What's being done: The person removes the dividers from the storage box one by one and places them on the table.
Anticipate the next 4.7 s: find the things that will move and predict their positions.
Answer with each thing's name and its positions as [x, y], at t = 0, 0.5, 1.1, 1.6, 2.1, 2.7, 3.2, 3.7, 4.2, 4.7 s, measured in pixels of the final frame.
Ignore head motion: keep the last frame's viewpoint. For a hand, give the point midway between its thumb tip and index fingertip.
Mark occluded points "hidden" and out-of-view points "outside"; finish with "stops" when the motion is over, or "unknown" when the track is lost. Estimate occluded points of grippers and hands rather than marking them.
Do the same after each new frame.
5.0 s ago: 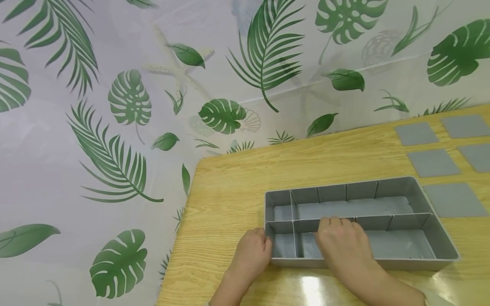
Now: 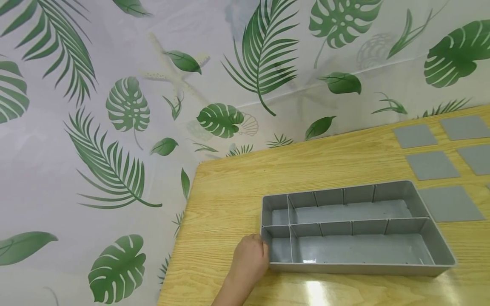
gray plastic storage box: [351, 229] [341, 214] stops
gray square divider: [290, 210] [290, 210] [290, 210] [290, 210] [290, 210] [290, 210] [280, 199] stops
left hand: [268, 238] [267, 228] stops

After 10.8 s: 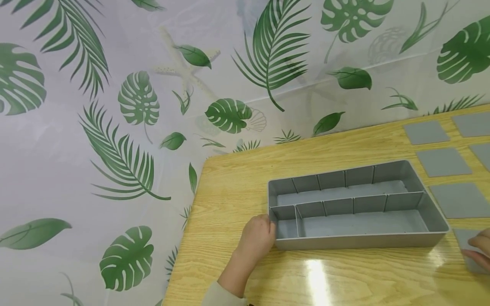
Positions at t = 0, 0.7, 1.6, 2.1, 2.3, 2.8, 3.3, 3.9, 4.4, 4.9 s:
gray square divider: [298, 222] [298, 222] [298, 222] [297, 224] [297, 223] [298, 225] [297, 225] [294, 223] [289, 220] [308, 211]

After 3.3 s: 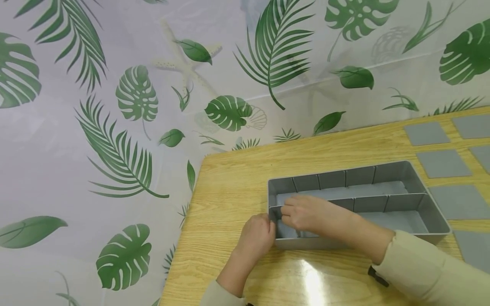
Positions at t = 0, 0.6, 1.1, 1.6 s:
gray square divider: [297, 224] [294, 222] [289, 218] [309, 210]
right hand: [298, 212] [294, 205] [298, 202] [315, 196]

